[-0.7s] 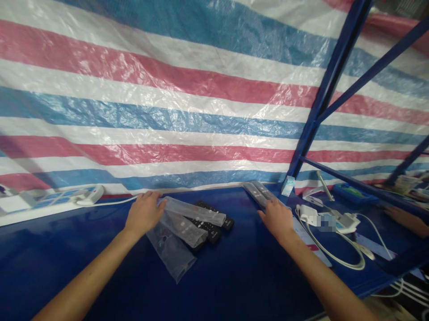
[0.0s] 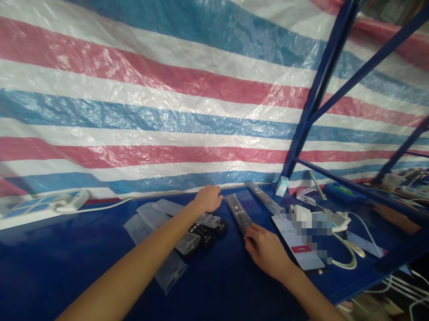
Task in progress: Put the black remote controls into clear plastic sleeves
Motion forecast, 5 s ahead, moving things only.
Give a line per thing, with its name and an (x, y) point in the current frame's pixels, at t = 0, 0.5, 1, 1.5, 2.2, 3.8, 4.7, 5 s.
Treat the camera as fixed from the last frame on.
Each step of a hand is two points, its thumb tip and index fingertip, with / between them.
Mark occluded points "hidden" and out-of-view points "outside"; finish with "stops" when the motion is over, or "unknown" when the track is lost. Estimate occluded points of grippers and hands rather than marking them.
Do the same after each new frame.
black remote control: (264, 198) (264, 198) (264, 198) (264, 198) (264, 198) (261, 194) (252, 216) (253, 215)
clear plastic sleeve: (265, 199) (265, 199) (265, 199) (265, 199) (265, 199) (261, 194) (256, 221) (256, 219)
black remote control: (240, 215) (242, 217) (239, 203) (244, 202) (242, 212) (229, 209) stops
clear plastic sleeve: (240, 215) (243, 220) (241, 207) (244, 197) (250, 165) (211, 212) (222, 212) (222, 212)
left hand: (221, 195)/(220, 195) (232, 197)/(230, 193) (225, 179)/(228, 177) (239, 164)/(242, 165) (240, 128)/(239, 132) (184, 192)/(183, 194) (241, 195)/(239, 191) (241, 194)/(239, 190)
right hand: (247, 235)/(246, 242) (254, 225)/(253, 235) (258, 222)/(259, 234) (250, 231)/(252, 225) (233, 228)/(239, 223) (268, 206)/(265, 206) (280, 238)/(278, 234) (284, 237)/(281, 234)

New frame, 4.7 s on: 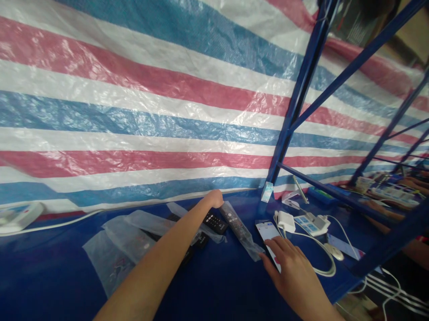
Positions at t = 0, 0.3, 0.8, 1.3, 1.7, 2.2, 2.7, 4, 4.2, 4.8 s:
black remote control: (237, 226) (237, 225) (245, 217) (252, 230) (236, 223) (232, 216) (240, 223) (290, 319) (289, 316) (275, 297)
clear plastic sleeve: (241, 230) (241, 229) (246, 220) (245, 198) (200, 165) (205, 209) (196, 208) (243, 228) (243, 226) (239, 226)
left hand: (226, 203)/(224, 199) (226, 202)/(224, 197) (238, 181)/(241, 179) (239, 156)/(238, 159) (181, 130)/(182, 135) (181, 196)/(182, 195) (229, 212)/(230, 216) (243, 267)/(250, 267) (244, 271)/(253, 273) (243, 264)/(249, 266)
right hand: (263, 251)/(261, 246) (266, 249)/(264, 246) (266, 256)/(265, 254) (248, 249)/(251, 237) (246, 240)/(250, 232) (237, 227)/(245, 221) (241, 233)/(247, 227) outside outside outside/(285, 314)

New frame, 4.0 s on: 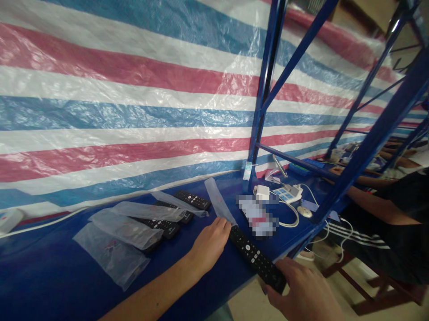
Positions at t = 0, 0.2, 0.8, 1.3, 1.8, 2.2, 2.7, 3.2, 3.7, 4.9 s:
black remote control: (256, 259) (255, 257) (244, 246) (229, 222) (222, 216) (219, 197) (225, 182) (229, 182) stops
clear plastic sleeve: (219, 201) (218, 199) (215, 200) (222, 211) (225, 221) (218, 196) (225, 182) (231, 183) stops
black remote control: (193, 200) (193, 200) (193, 200) (193, 200) (193, 200) (193, 200) (193, 200) (193, 200) (192, 198) (241, 253)
clear plastic sleeve: (180, 203) (180, 203) (180, 203) (180, 203) (180, 203) (180, 203) (180, 203) (180, 203) (179, 203) (205, 203)
left hand: (221, 232)/(229, 231) (222, 234)/(231, 235) (222, 230)/(228, 231) (224, 249)/(236, 248) (220, 272)/(224, 271) (217, 271)/(221, 275) (218, 269)/(220, 273) (206, 221)/(207, 222) (203, 219)/(208, 218) (210, 227)/(215, 229)
right hand: (272, 283)/(271, 276) (266, 275)/(269, 274) (258, 271)/(255, 258) (239, 242)/(250, 248) (238, 233)/(243, 232) (222, 206)/(229, 204) (229, 187)/(234, 185) (204, 193)/(212, 191) (203, 204)/(210, 201) (253, 273)/(257, 272)

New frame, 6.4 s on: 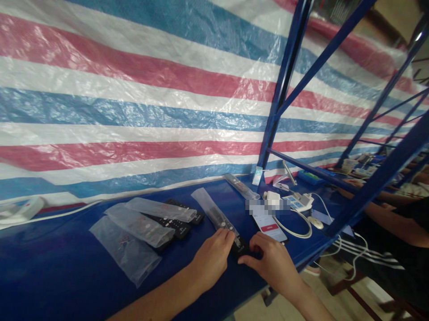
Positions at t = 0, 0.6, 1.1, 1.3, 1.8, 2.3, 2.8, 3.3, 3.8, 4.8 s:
black remote control: (226, 228) (211, 218) (208, 214) (209, 209) (218, 192) (221, 186) (228, 190) stops
clear plastic sleeve: (212, 211) (211, 218) (206, 213) (206, 208) (216, 191) (221, 186) (229, 191) stops
black remote control: (186, 211) (186, 211) (186, 211) (186, 211) (186, 211) (186, 211) (183, 211) (185, 211) (218, 216) (236, 256)
clear plastic sleeve: (161, 210) (161, 210) (161, 210) (161, 210) (161, 210) (161, 210) (151, 208) (152, 209) (198, 208) (197, 208)
left hand: (223, 247)/(235, 244) (228, 252)/(243, 246) (214, 269)/(219, 273) (214, 271)/(219, 274) (213, 270)/(219, 272) (203, 250)/(210, 247) (170, 223)/(175, 224) (170, 224)/(175, 227) (200, 234)/(206, 233) (207, 236)/(214, 237)
right hand: (239, 258)/(251, 254) (235, 228)/(239, 234) (215, 230)/(220, 223) (220, 219)/(223, 214) (222, 202)/(229, 199) (220, 196)/(224, 191) (189, 223)/(197, 220) (190, 221)/(197, 215) (222, 229)/(231, 226) (244, 275)/(248, 272)

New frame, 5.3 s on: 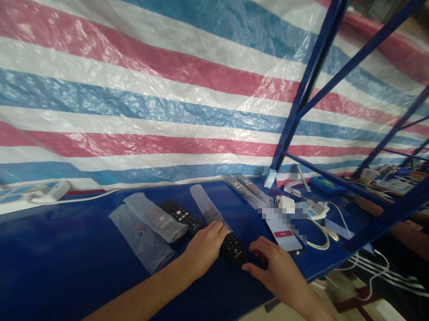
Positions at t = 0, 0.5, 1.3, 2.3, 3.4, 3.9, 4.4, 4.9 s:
black remote control: (227, 239) (209, 220) (223, 194) (228, 194) stops
clear plastic sleeve: (207, 208) (212, 224) (223, 194) (232, 196) stops
black remote control: (183, 218) (183, 218) (183, 218) (183, 217) (252, 259) (234, 266) (214, 246) (203, 222)
clear plastic sleeve: (156, 218) (156, 218) (156, 218) (147, 214) (199, 207) (196, 209) (195, 212) (202, 223)
left hand: (217, 236)/(226, 236) (226, 256)/(229, 254) (204, 274)/(208, 281) (167, 237)/(173, 238) (195, 232)/(205, 225) (200, 241)/(209, 241) (203, 243)/(211, 243) (211, 256)/(215, 257)
right hand: (244, 264)/(247, 255) (241, 242)/(241, 239) (227, 200)/(234, 200) (194, 231)/(203, 227) (268, 289)/(274, 284) (246, 292)/(249, 282) (226, 275)/(232, 266) (223, 244)/(224, 242)

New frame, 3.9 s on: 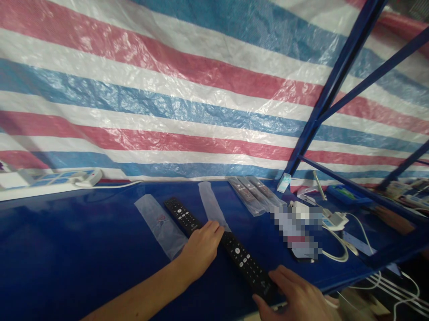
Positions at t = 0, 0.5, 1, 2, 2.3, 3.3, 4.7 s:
black remote control: (246, 264) (227, 242) (216, 218) (227, 190) (223, 194) stops
clear plastic sleeve: (212, 205) (211, 208) (218, 218) (231, 191) (237, 199) stops
black remote control: (184, 218) (184, 218) (184, 218) (184, 218) (181, 217) (245, 253) (195, 218)
clear plastic sleeve: (160, 226) (160, 226) (160, 226) (160, 226) (159, 221) (190, 206) (196, 218)
left hand: (215, 235)/(223, 237) (218, 238)/(225, 239) (226, 250)/(229, 252) (182, 252)/(177, 251) (173, 247)/(174, 253) (195, 228)/(200, 232) (210, 252)/(218, 254)
right hand: (258, 290)/(261, 281) (238, 271)/(245, 263) (236, 241)/(238, 239) (229, 198)/(238, 197) (186, 228)/(201, 220) (255, 274)/(261, 273) (217, 234)/(218, 238)

